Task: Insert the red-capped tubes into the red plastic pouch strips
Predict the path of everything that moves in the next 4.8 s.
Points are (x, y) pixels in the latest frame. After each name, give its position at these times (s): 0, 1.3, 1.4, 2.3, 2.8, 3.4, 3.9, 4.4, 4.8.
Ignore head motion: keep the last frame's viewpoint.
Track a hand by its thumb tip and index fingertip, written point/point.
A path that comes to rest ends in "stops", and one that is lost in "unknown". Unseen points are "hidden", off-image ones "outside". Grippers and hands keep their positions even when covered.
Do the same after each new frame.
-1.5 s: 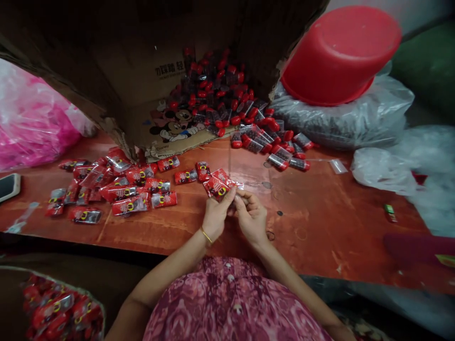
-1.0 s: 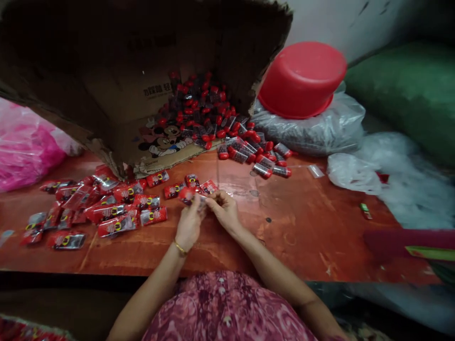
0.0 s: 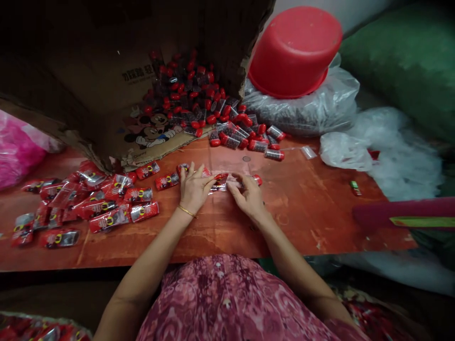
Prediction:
red-capped tube: (251, 180) (256, 189) (258, 190) (241, 209) (234, 205) (219, 202) (204, 199) (193, 193) (120, 183)
red plastic pouch: (221, 181) (216, 186) (216, 186) (214, 192) (217, 192) (204, 192) (194, 197) (183, 190) (113, 185)
left hand: (215, 181)/(216, 177) (214, 182)/(213, 187) (213, 182)/(212, 187) (216, 185)/(216, 191) (226, 194)/(222, 193) (221, 193)/(220, 193) (205, 191)/(213, 199) (194, 185)/(202, 196) (115, 180)/(134, 172)
right hand: (229, 185)/(229, 177) (249, 195)/(253, 187) (255, 196)/(256, 187) (241, 213)/(238, 209) (233, 208)/(230, 202) (219, 203)/(218, 201) (214, 200)/(218, 200) (195, 195)/(200, 197) (220, 150)/(224, 141)

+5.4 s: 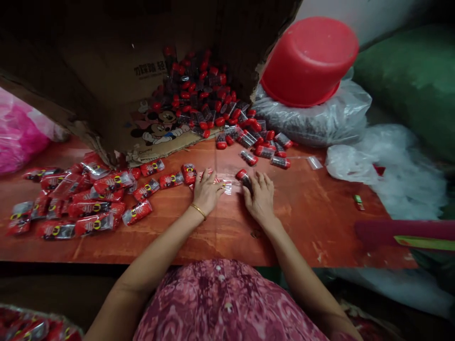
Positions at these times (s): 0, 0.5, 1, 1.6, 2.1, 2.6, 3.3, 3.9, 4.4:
red-capped tube: (245, 179) (248, 178) (248, 178) (250, 185) (238, 210) (226, 199) (217, 194) (189, 189) (163, 183)
red plastic pouch: (219, 183) (224, 178) (218, 189) (212, 184) (219, 193) (215, 189) (207, 184) (181, 184) (158, 184)
left hand: (224, 189)/(226, 186) (223, 187)/(220, 173) (225, 187)/(223, 189) (214, 180)/(213, 184) (224, 193)/(220, 194) (229, 194)/(222, 192) (222, 187)/(217, 191) (192, 185)/(193, 188) (162, 181)/(169, 178)
right hand: (244, 186)/(247, 175) (231, 181)/(228, 190) (229, 187)/(230, 203) (254, 191)/(248, 185) (244, 209)/(236, 209) (236, 198)/(229, 198) (223, 191)/(220, 195) (194, 186)/(202, 186) (223, 157)/(224, 146)

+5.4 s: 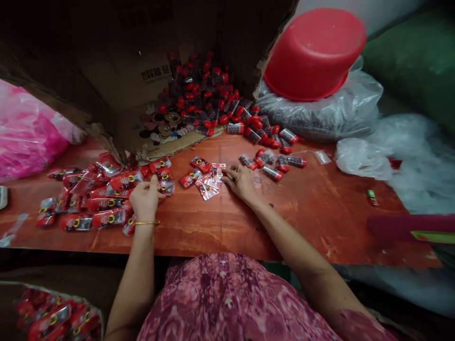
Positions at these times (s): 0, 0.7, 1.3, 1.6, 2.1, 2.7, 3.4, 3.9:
red-capped tube: (247, 162) (247, 162) (247, 162) (247, 162) (247, 162) (249, 160) (241, 166) (238, 207)
red plastic pouch: (217, 171) (217, 171) (217, 171) (224, 174) (226, 173) (217, 176) (210, 182) (225, 188)
left hand: (156, 176)/(158, 187) (222, 170)/(221, 172) (222, 167)/(222, 169) (221, 162)/(221, 164) (228, 175)/(228, 186) (216, 174)/(214, 177) (209, 181)/(209, 182) (223, 183)/(221, 189)
right hand: (221, 177)/(222, 170) (227, 169)/(226, 166) (233, 172)/(229, 172) (234, 172)/(230, 172) (232, 176)/(231, 186) (250, 162)/(243, 158) (240, 171)/(236, 165) (244, 203)/(237, 200)

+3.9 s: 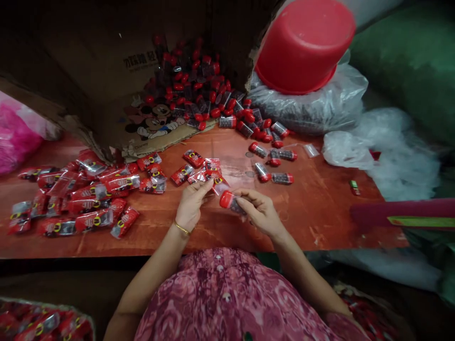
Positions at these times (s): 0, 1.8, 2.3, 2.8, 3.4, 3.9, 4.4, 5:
red-capped tube: (232, 203) (219, 193) (215, 193) (215, 189) (211, 185) (158, 174) (136, 186) (136, 186)
red plastic pouch: (218, 184) (202, 182) (200, 180) (204, 176) (201, 173) (149, 171) (126, 187) (126, 187)
red-capped tube: (262, 171) (262, 171) (262, 171) (262, 171) (262, 171) (262, 171) (247, 177) (251, 175)
left hand: (216, 179)/(214, 185) (221, 186)/(219, 188) (215, 182)/(218, 187) (214, 184)/(219, 185) (206, 179)/(208, 186) (154, 170)/(164, 175) (195, 168)/(196, 165) (214, 163)/(214, 161)
right hand: (238, 199)/(231, 196) (222, 192)/(223, 190) unknown

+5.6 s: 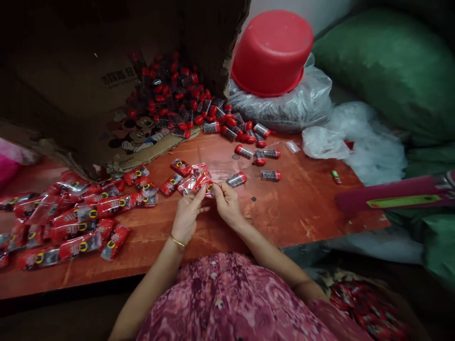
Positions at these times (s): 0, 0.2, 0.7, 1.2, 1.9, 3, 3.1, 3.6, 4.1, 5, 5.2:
red-capped tube: (237, 179) (237, 179) (239, 181) (237, 180) (228, 209) (212, 201) (210, 200) (190, 197) (193, 196) (135, 203) (122, 204)
red plastic pouch: (204, 184) (206, 185) (207, 187) (206, 187) (208, 196) (198, 192) (197, 191) (179, 188) (177, 189) (126, 204) (113, 207)
red-capped tube: (270, 175) (270, 175) (270, 175) (270, 175) (270, 175) (270, 175) (270, 175) (270, 175) (270, 175) (273, 176) (249, 177)
left hand: (206, 186)/(209, 192) (209, 188)/(207, 189) (204, 184)/(202, 188) (201, 185)/(201, 190) (205, 193)/(206, 194) (212, 197)/(212, 196) (211, 197)/(212, 199) (190, 189)/(199, 198) (194, 193)/(195, 195) (108, 186)/(134, 176) (194, 175)/(193, 170)
right hand: (214, 185)/(212, 194) (214, 188)/(211, 196) (236, 191)/(237, 186) (237, 186)/(238, 180) (232, 211)/(227, 211) (210, 204)/(207, 205) (208, 204)/(206, 205) (195, 204)/(196, 200) (193, 206)/(194, 202) (259, 169)/(265, 171) (242, 180)/(242, 179)

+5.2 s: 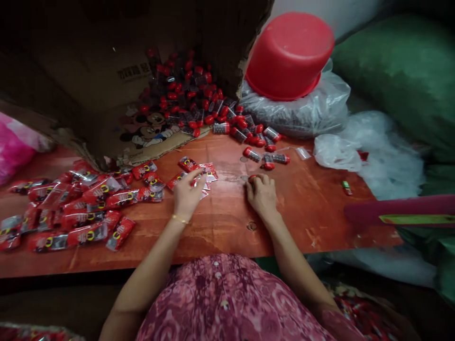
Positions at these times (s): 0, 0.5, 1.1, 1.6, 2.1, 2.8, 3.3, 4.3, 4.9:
red-capped tube: (256, 180) (246, 178) (250, 180) (250, 180) (250, 185) (231, 204) (227, 197) (206, 190) (199, 191)
red plastic pouch: (208, 172) (207, 170) (223, 177) (219, 183) (212, 183) (212, 187) (210, 184) (193, 179) (188, 181)
left hand: (202, 174)/(201, 169) (209, 169)/(212, 172) (216, 177)/(217, 182) (222, 183)/(217, 188) (209, 182)/(209, 185) (210, 184)/(209, 189) (219, 190)/(215, 190) (206, 181)/(208, 184) (201, 181)/(202, 181)
right hand: (249, 182)/(249, 182) (234, 183)/(233, 184) (228, 176)/(226, 186) (226, 184)/(224, 196) (248, 190)/(253, 182) (234, 212)/(233, 198) (226, 206)/(228, 191) (206, 198)/(207, 182) (200, 199)/(202, 179)

